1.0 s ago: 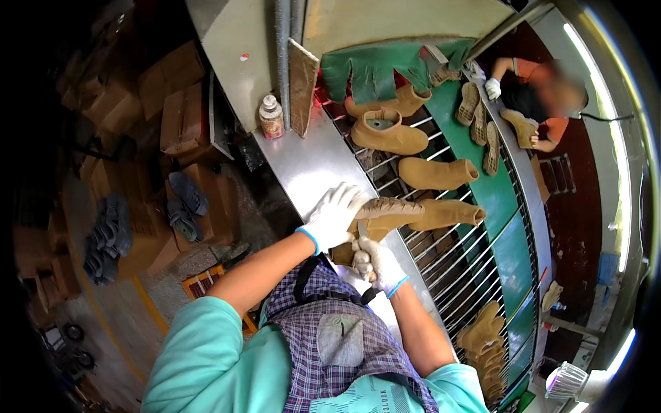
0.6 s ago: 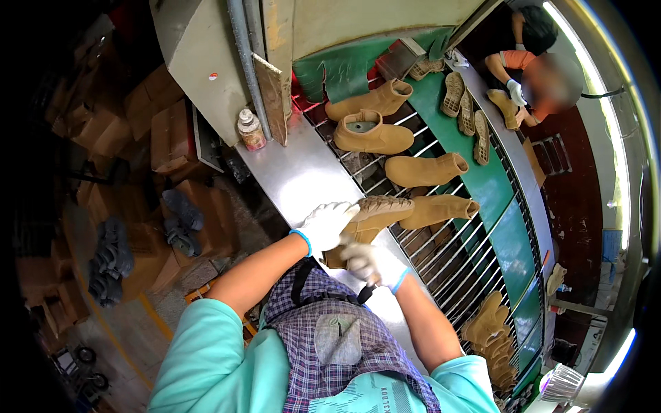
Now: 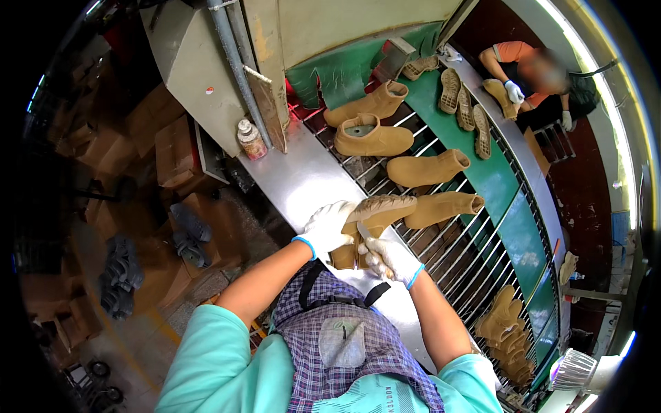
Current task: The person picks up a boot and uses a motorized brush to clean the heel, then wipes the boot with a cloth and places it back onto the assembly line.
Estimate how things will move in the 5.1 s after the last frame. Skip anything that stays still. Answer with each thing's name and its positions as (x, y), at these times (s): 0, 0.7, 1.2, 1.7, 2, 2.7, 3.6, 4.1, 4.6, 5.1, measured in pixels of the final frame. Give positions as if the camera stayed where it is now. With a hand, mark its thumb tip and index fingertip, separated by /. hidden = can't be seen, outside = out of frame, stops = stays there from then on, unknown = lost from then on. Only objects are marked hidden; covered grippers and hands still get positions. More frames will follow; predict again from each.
tan suede ankle boot: (370, 220) (369, 216) (361, 218) (363, 220) (359, 220) (344, 215) (363, 243) (358, 251) (363, 248) (351, 248)
small knife with wooden handle: (367, 239) (348, 242) (342, 237) (381, 228) (386, 236) (388, 230) (408, 263) (368, 260) (378, 267) (387, 258)
left hand: (351, 238)/(353, 204) (345, 234)/(352, 208) (337, 241)/(326, 201) (340, 237)/(335, 202) (355, 224)/(366, 187) (379, 230)/(388, 205) (318, 235)/(319, 206) (350, 246)/(361, 225) (351, 249)/(366, 237) (377, 252)/(390, 219)
right hand: (369, 240)/(363, 251) (345, 246)/(345, 255) (348, 244)/(353, 246) (376, 234)/(373, 245) (385, 243)/(380, 247) (385, 235)/(390, 240) (398, 269)/(404, 259) (367, 277)/(375, 260) (374, 275)/(381, 261) (390, 258)/(379, 265)

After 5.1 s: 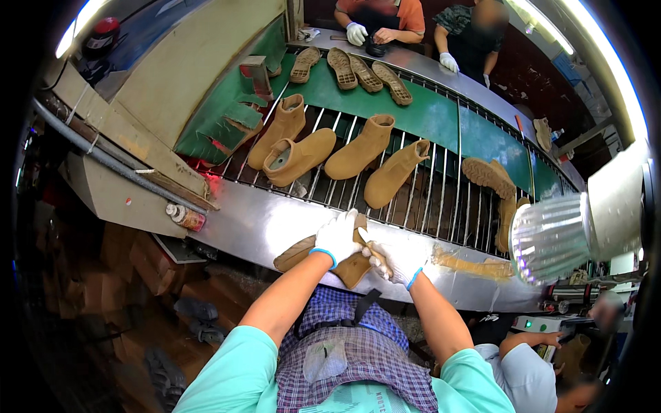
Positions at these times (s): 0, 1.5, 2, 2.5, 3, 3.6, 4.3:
tan suede ankle boot: (336, 256) (331, 260) (327, 259) (325, 258) (324, 251) (319, 251) (404, 211)
small knife with wooden handle: (370, 245) (363, 251) (359, 257) (357, 251) (382, 233) (368, 225) (401, 264)
left hand: (359, 245)/(352, 210) (352, 257)/(353, 228) (348, 251)/(351, 225) (348, 252)/(349, 222) (295, 256)/(281, 223) (269, 336)/(259, 335) (244, 335)/(242, 335)
right hand: (372, 243)/(366, 255) (359, 257)/(366, 267) (355, 257)/(358, 267) (360, 257)/(368, 257) (370, 243)/(373, 247) (358, 243)/(366, 228) (418, 187)/(443, 178)

